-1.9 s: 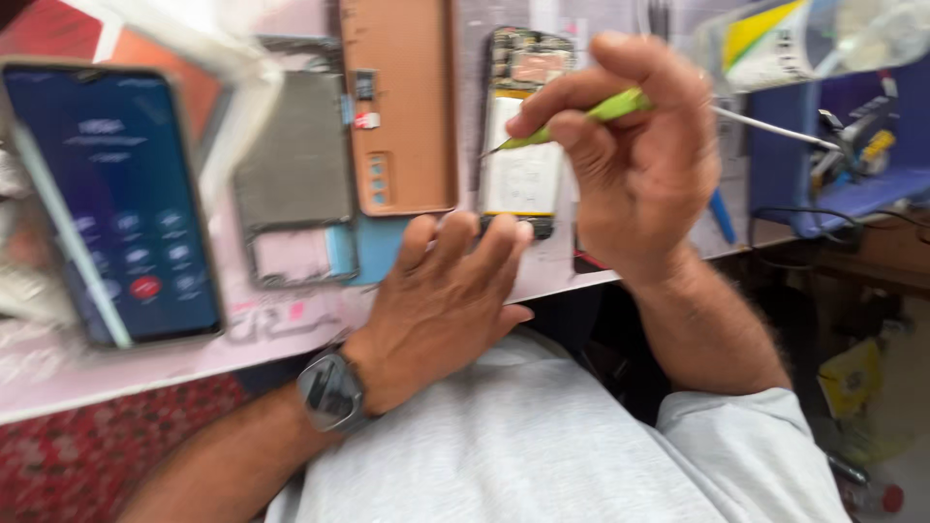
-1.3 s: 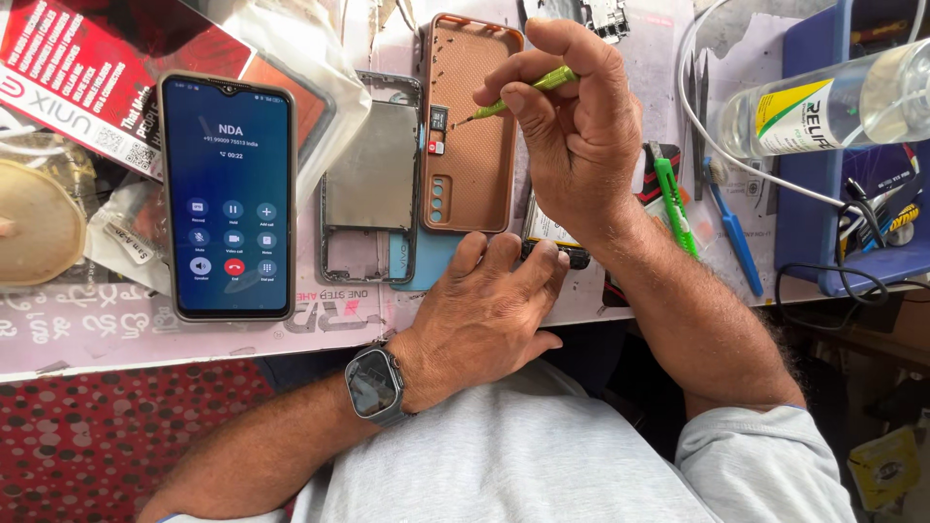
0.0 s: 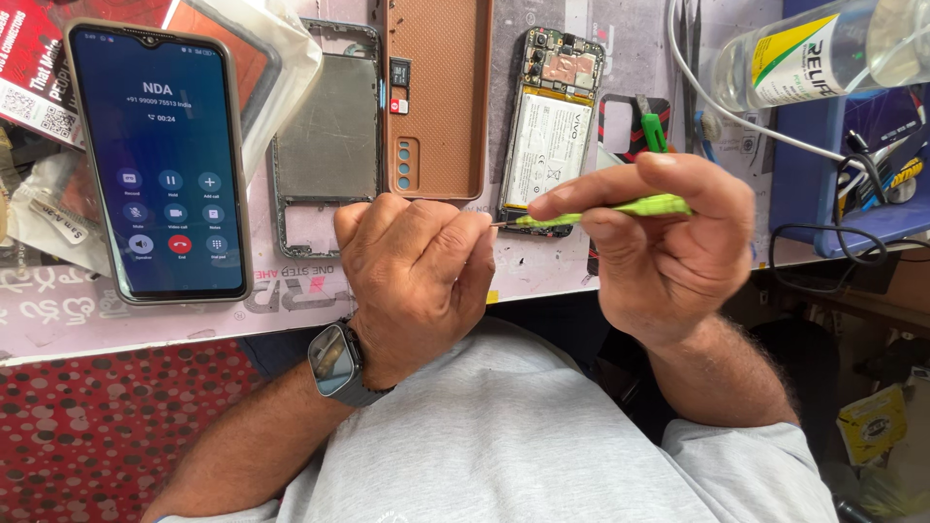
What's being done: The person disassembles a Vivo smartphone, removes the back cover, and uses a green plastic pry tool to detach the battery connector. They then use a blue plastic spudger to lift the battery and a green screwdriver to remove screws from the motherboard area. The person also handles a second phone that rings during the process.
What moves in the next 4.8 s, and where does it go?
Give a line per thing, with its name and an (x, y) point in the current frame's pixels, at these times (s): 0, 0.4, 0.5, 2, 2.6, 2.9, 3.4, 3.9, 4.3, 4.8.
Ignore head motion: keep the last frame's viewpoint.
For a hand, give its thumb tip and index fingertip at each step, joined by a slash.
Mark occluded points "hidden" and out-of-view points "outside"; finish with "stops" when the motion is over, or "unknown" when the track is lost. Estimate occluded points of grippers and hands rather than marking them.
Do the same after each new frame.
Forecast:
lime green precision screwdriver: (603, 212) (627, 239) (624, 239) (654, 229) (610, 216) (601, 212) (599, 208) (596, 210) (559, 217) (550, 214)
left hand: (496, 227)/(487, 221) (490, 236)/(487, 238) (491, 238)/(487, 239) (508, 274)/(503, 221) (518, 298)/(511, 221) (518, 299)/(511, 222) (519, 305)/(510, 223) stops
right hand: (607, 228)/(652, 155) (643, 253)/(701, 176) (638, 254)/(694, 178) (648, 240)/(703, 182) (592, 226)/(626, 175) (582, 221)/(615, 170) (580, 217)/(612, 170) (575, 217)/(602, 172) (544, 232)/(580, 190) (548, 225)/(563, 190)

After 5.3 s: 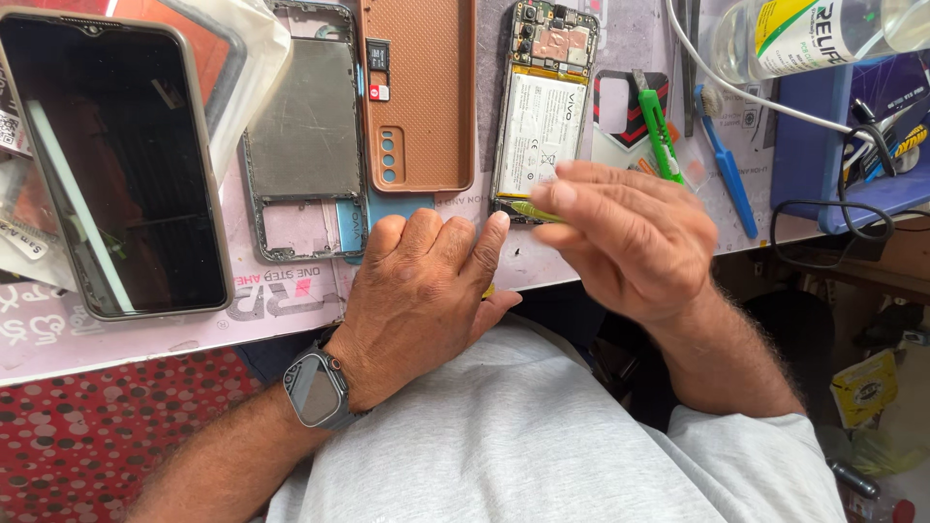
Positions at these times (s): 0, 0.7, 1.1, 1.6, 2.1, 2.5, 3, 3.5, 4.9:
left hand: (513, 307)/(499, 218) (513, 308)/(500, 217) (515, 306)/(501, 218) (513, 308)/(499, 218) (511, 315)/(496, 221) (507, 316)/(491, 217) (503, 315)/(488, 208) (504, 311)/(488, 207) (492, 295)/(496, 221)
right hand: (540, 225)/(550, 195) (547, 220)/(548, 184) (540, 217)/(550, 186) (530, 215)/(547, 181) (557, 238)/(527, 210) (561, 227)/(570, 212) (547, 221)/(550, 193) (552, 220)/(561, 210) (566, 220)/(589, 222)

